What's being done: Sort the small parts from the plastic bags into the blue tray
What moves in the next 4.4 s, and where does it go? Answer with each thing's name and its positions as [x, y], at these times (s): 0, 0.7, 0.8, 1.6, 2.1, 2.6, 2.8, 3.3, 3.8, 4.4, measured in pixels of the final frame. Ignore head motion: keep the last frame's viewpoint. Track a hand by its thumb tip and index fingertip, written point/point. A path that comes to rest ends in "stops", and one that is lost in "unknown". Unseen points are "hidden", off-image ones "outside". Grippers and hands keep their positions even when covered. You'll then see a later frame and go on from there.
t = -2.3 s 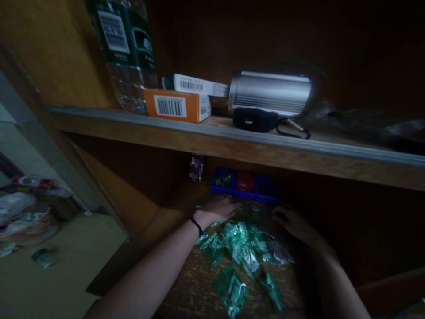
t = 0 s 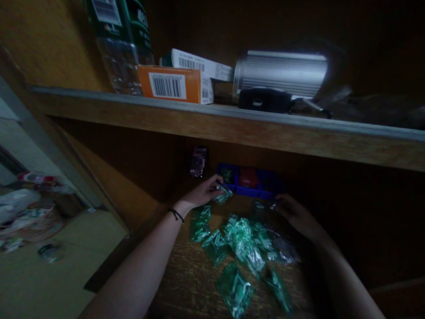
small green parts bag: [222, 193] [223, 195] [220, 191] [219, 191] [220, 189] [225, 176] [228, 176] hidden hidden hidden
small green parts bag: hidden hidden [232, 202] [232, 202] [232, 202] [232, 202] [232, 202] [232, 204] [227, 187] [226, 176]
left hand: [224, 193]/[223, 188] [223, 202]/[227, 184] [224, 200]/[228, 186] [221, 196]/[227, 185] [222, 184]/[224, 186] [218, 179]/[220, 171] [220, 186]/[224, 179] [232, 208]/[238, 203] [224, 186]/[229, 184] [223, 192]/[228, 177]
right hand: [277, 206]/[275, 200] [279, 204]/[277, 206] [279, 205]/[277, 207] [282, 205]/[279, 207] [283, 204]/[279, 208] [284, 201]/[278, 203] [284, 196]/[280, 187] [285, 212]/[275, 207] [265, 215]/[262, 215] [268, 207]/[263, 209]

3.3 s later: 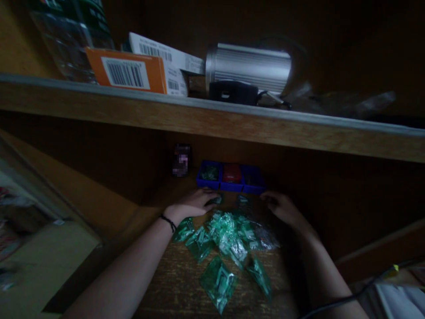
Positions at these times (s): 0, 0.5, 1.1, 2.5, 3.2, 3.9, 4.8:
small green parts bag: [216, 200] [211, 184] [210, 173] hidden hidden hidden hidden
small green parts bag: hidden hidden hidden [194, 202] [198, 201] [199, 195] [208, 175]
left hand: [217, 205]/[222, 199] [207, 183]/[213, 181] [208, 189]/[211, 174] [198, 202]/[198, 198] [197, 201]/[202, 200] [203, 193]/[205, 190] [214, 197]/[218, 193]
right hand: [267, 204]/[257, 200] [248, 208]/[246, 209] [251, 200]/[247, 203] [290, 188]/[285, 181] [274, 183]/[274, 177] [246, 209]/[243, 202] [260, 187]/[261, 175]

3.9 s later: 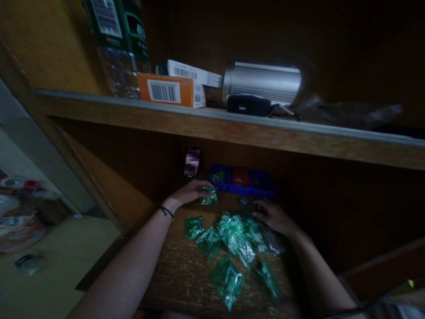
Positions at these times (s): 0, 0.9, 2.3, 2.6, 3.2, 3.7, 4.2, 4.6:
small green parts bag: [209, 196] [218, 177] hidden hidden hidden hidden hidden hidden
small green parts bag: hidden hidden [229, 211] [225, 209] [228, 204] [218, 175] [220, 176] hidden
small clear parts bag: hidden hidden hidden [262, 216] [261, 206] [261, 209] hidden hidden
left hand: [212, 195]/[214, 191] [223, 198]/[227, 195] [230, 204]/[234, 205] [228, 199]/[230, 204] [226, 201]/[226, 201] [215, 179]/[218, 172] [220, 190]/[226, 185] [229, 206]/[237, 205]
right hand: [254, 213]/[251, 205] [269, 191]/[269, 180] [257, 220]/[251, 218] [257, 217]/[257, 223] [262, 200]/[262, 203] [258, 201]/[259, 206] [270, 191]/[271, 180] [278, 205]/[273, 204]

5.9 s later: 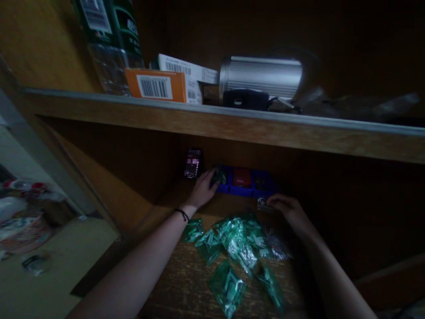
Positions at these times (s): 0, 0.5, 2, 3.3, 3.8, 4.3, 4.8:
small green parts bag: hidden hidden hidden [218, 219] [222, 193] [216, 176] [221, 176]
small clear parts bag: hidden hidden hidden hidden hidden [252, 214] [262, 196]
left hand: [218, 181]/[217, 168] [226, 200]/[229, 202] [211, 183]/[218, 180] [219, 217]/[222, 214] [217, 187]/[220, 191] [210, 181]/[214, 174] [220, 190]/[220, 178]
right hand: [272, 201]/[268, 205] [276, 197]/[270, 195] [272, 206]/[267, 208] [257, 220]/[255, 219] [261, 206]/[254, 203] [253, 212]/[247, 211] [267, 196]/[265, 196]

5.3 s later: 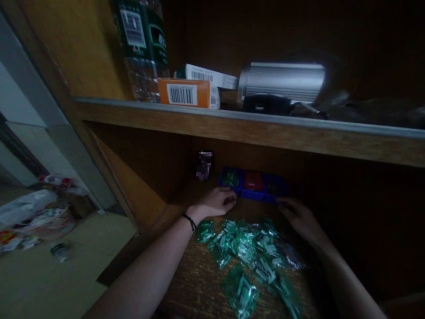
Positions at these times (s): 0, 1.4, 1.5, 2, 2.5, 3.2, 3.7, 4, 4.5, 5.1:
small green parts bag: [229, 226] [230, 212] [231, 210] [229, 199] [226, 184] [233, 178] hidden hidden hidden hidden
small green parts bag: [205, 231] [205, 231] [205, 231] [205, 231] [205, 231] [205, 231] [205, 231] [206, 232] [214, 218] [220, 207]
small clear parts bag: hidden hidden [276, 221] [282, 205] [279, 208] hidden hidden hidden hidden hidden
left hand: [235, 202]/[238, 200] [234, 215]/[240, 210] [233, 215]/[237, 210] [230, 192]/[232, 195] [219, 183]/[225, 183] [236, 195]/[236, 180] [229, 205]/[232, 208] [209, 226]/[215, 214] [215, 218]/[216, 213] [218, 214]/[223, 204]
right hand: [280, 205]/[274, 201] [278, 222]/[277, 225] [278, 217]/[279, 222] [284, 204]/[284, 198] [284, 207]/[278, 209] [280, 206]/[276, 209] [287, 210]/[281, 208] [286, 234]/[277, 228] [278, 228]/[277, 227] [277, 217]/[281, 221]

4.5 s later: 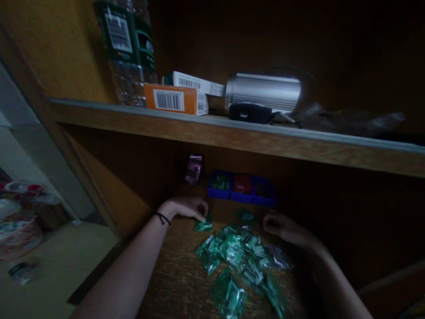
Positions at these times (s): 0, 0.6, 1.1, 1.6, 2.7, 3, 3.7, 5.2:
small green parts bag: [203, 223] [210, 212] [212, 204] [212, 203] [216, 188] [222, 182] hidden hidden
small green parts bag: [245, 216] [245, 216] [245, 216] [245, 216] [245, 216] [245, 216] [250, 217] [216, 184]
small clear parts bag: hidden hidden hidden hidden hidden hidden [265, 212] [264, 191]
left hand: [205, 223]/[205, 219] [208, 219]/[213, 209] [212, 214]/[216, 200] [220, 209]/[218, 208] [220, 193]/[219, 185] [221, 194]/[220, 180] [243, 223]/[247, 215] [207, 184]/[211, 182]
right hand: [266, 230]/[265, 230] [265, 219]/[268, 224] [269, 215]/[268, 219] [277, 203]/[273, 194] [273, 208]/[267, 209] [275, 217]/[269, 215] [272, 208]/[271, 209] [279, 197]/[278, 189]

